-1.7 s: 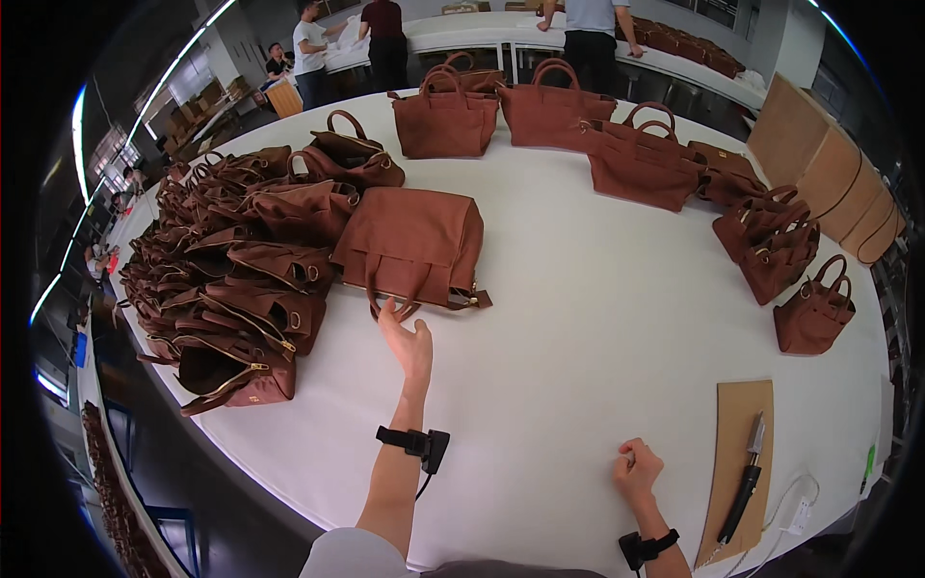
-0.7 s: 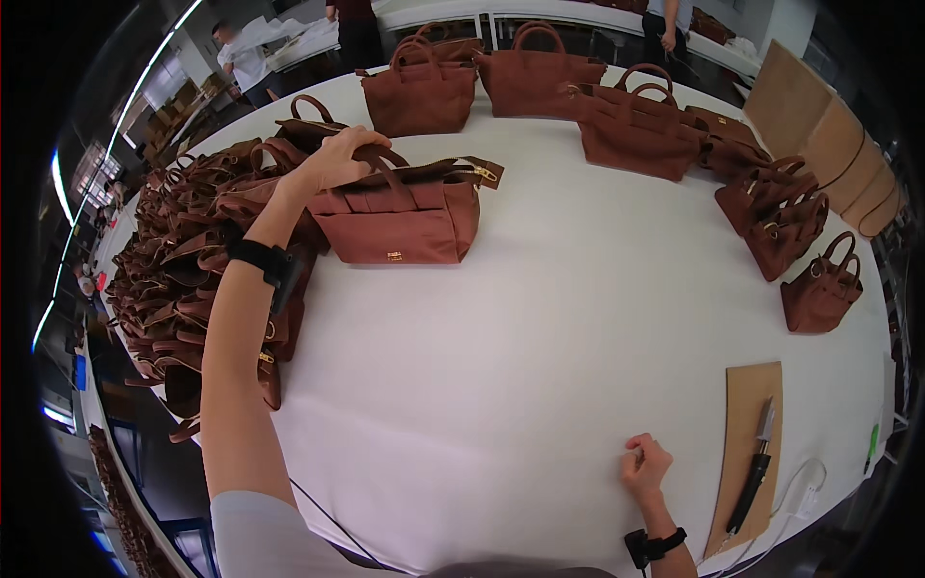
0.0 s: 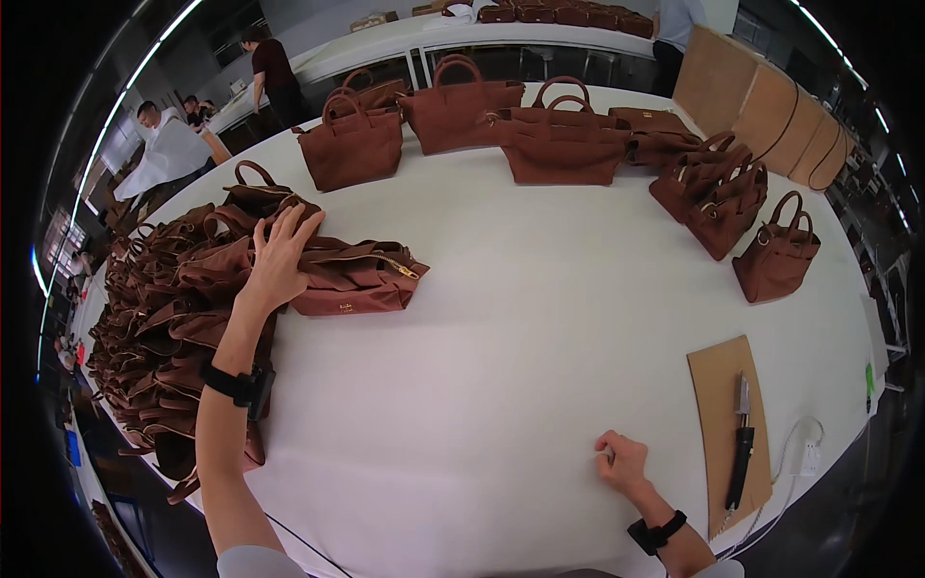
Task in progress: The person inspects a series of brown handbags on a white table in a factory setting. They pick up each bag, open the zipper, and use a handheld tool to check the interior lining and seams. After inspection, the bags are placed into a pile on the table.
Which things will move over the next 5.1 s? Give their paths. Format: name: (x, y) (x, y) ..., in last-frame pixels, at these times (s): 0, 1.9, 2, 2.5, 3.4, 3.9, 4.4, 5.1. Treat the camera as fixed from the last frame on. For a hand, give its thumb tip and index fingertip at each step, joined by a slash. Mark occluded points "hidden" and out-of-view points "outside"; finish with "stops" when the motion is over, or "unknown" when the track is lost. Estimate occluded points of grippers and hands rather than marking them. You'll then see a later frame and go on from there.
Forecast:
brown leather handbag: (564, 147) (566, 304) (593, 418) (571, 514) (571, 542) (486, 527) stops
brown leather handbag: (776, 260) (776, 260) (776, 260) (776, 260) (776, 260) (776, 260) (781, 259) (743, 250)
left hand: (290, 262)/(314, 208) (423, 411)/(421, 384) (452, 376)/(444, 338) (556, 443)/(543, 434) (482, 540)/(482, 521) (367, 495)/(378, 489) (361, 492)/(366, 445) (432, 541)/(436, 444)
right hand: (607, 454)/(605, 450) (648, 291)/(649, 289) (673, 378)/(681, 385) (610, 513)/(599, 514) (490, 555)/(511, 551) (647, 522)/(661, 520) (776, 278)/(787, 263) (813, 219)/(818, 215)

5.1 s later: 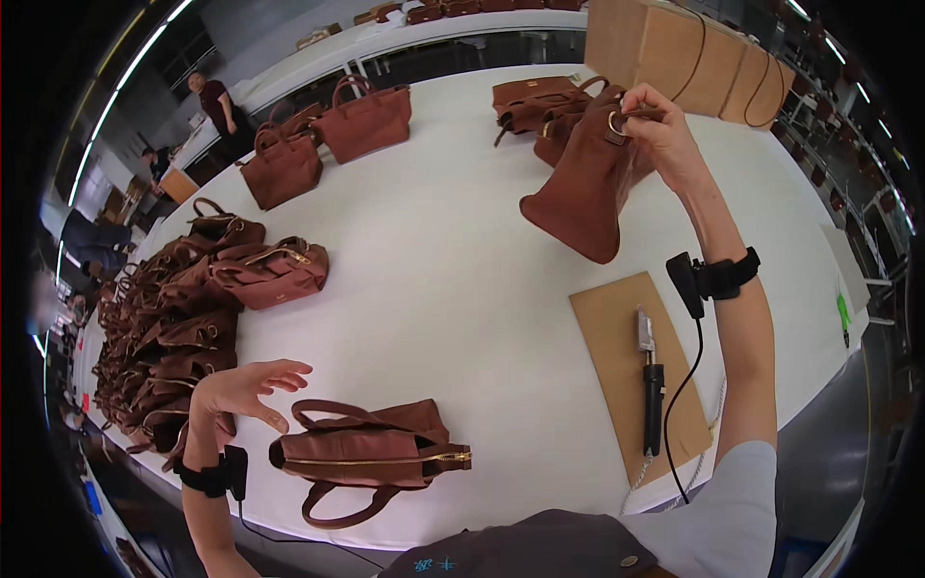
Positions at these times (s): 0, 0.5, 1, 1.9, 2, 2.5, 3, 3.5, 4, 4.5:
brown leather handbag: (369, 448) (404, 473) (415, 467) stops
brown leather handbag: (590, 181) (414, 348) (422, 356) (395, 365) (391, 364) (387, 383) (386, 386) (373, 385) stops
brown leather handbag: (614, 151) (614, 151) (614, 151) (614, 151) (614, 151) (614, 151) (618, 155) (434, 274) (421, 288) (426, 293)
left hand: (291, 436)/(307, 373) (338, 488)/(341, 476) (330, 379)/(343, 370) (314, 396)/(326, 392) (311, 396)/(322, 392) (317, 428)/(318, 367) (316, 419)/(330, 405) (333, 292)/(314, 245) (372, 269)/(372, 271) (360, 316)/(363, 288)
right hand: (624, 121)/(629, 114) (500, 315)/(487, 322) (362, 387)/(363, 384) (421, 347)/(430, 340) (440, 329)/(449, 323) (589, 192)/(596, 186) (576, 167)/(587, 162) (521, 268)/(531, 257) (386, 306)/(397, 301) (366, 330)/(384, 324)

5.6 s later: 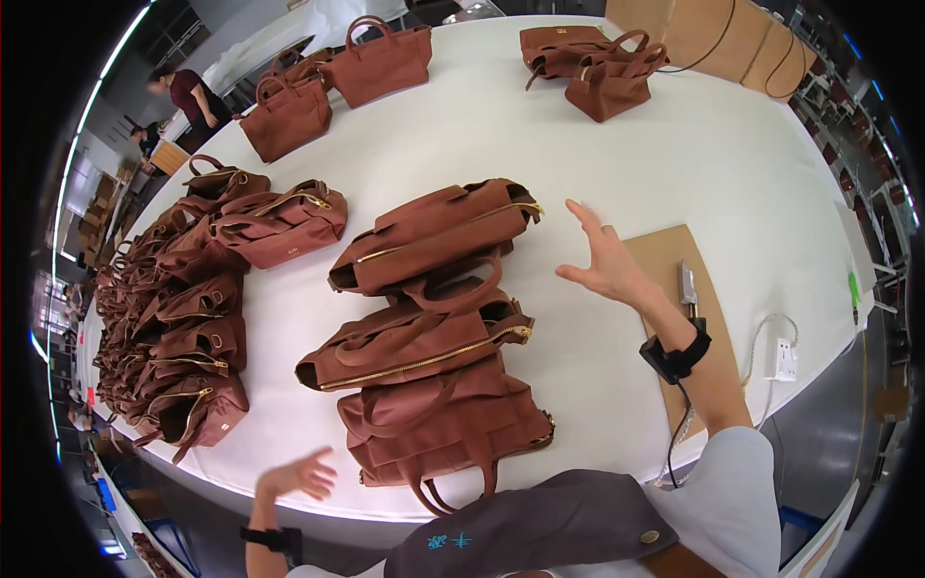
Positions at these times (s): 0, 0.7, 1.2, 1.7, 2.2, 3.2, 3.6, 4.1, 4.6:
brown leather handbag: (445, 426) (472, 339) (518, 373) stops
brown leather handbag: (434, 238) (453, 196) (499, 238) stops
brown leather handbag: (286, 120) (286, 120) (286, 120) (286, 120) (286, 120) (286, 120) (286, 120) (374, 179) (374, 165)
brown leather handbag: (380, 66) (380, 66) (380, 66) (380, 66) (380, 66) (380, 66) (380, 66) (380, 66) (509, 72)
left hand: (331, 494)/(335, 455) (458, 387)/(467, 398) (428, 511)/(441, 511) (318, 149)/(301, 117) (311, 139)/(300, 104) (314, 139)/(280, 113) (348, 115)/(300, 96) (406, 113)/(401, 112) (370, 64)/(368, 77)
right hand: (562, 269)/(570, 204) (476, 198)/(488, 189) (545, 257)/(537, 253) (565, 169)/(570, 169) (569, 188)/(591, 189) (572, 182)/(596, 189) (573, 183)/(597, 191) (570, 160)/(587, 165) (534, 75)/(531, 62)

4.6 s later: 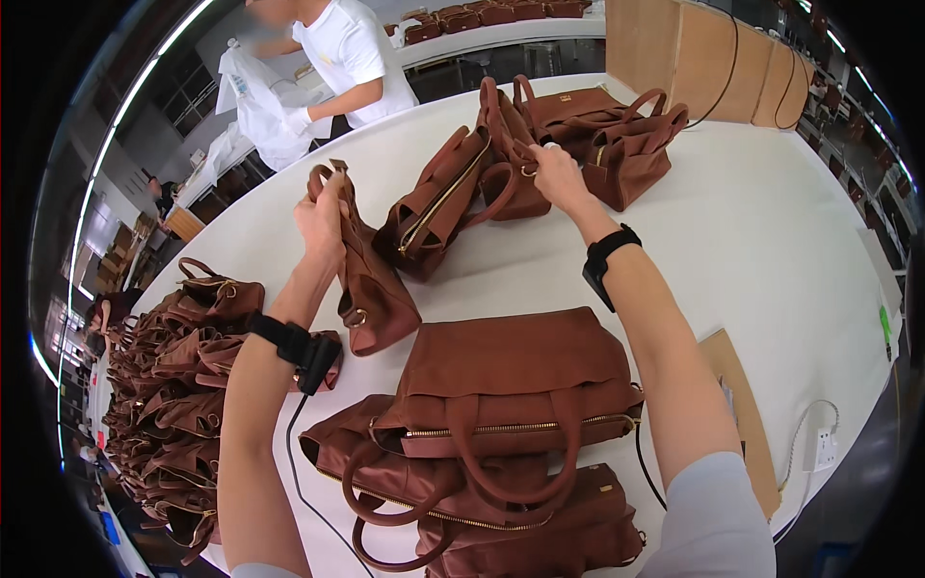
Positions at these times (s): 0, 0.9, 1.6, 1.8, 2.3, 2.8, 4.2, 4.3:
brown leather handbag: (369, 282) (402, 232) (552, 222) (830, 197) (782, 230) (722, 245) (744, 285) (744, 285)
brown leather handbag: (512, 156) (646, 235) stops
brown leather handbag: (438, 205) (438, 205) (438, 205) (438, 205) (438, 205) (513, 232) (544, 313) (535, 317)
left hand: (341, 174)/(341, 189) (398, 110)/(398, 151) (582, 134)/(554, 131) (779, 187)/(777, 122) (610, 239)/(606, 232) (571, 322)/(552, 317) (446, 296)/(435, 256) (414, 335)/(408, 289)
right hand: (540, 164)/(535, 147) (715, 258)/(707, 262) (742, 261)/(747, 233) (799, 196)/(839, 87) (824, 207)/(821, 201) (728, 194)/(727, 206) (786, 250)/(788, 218) (795, 265)/(796, 229)

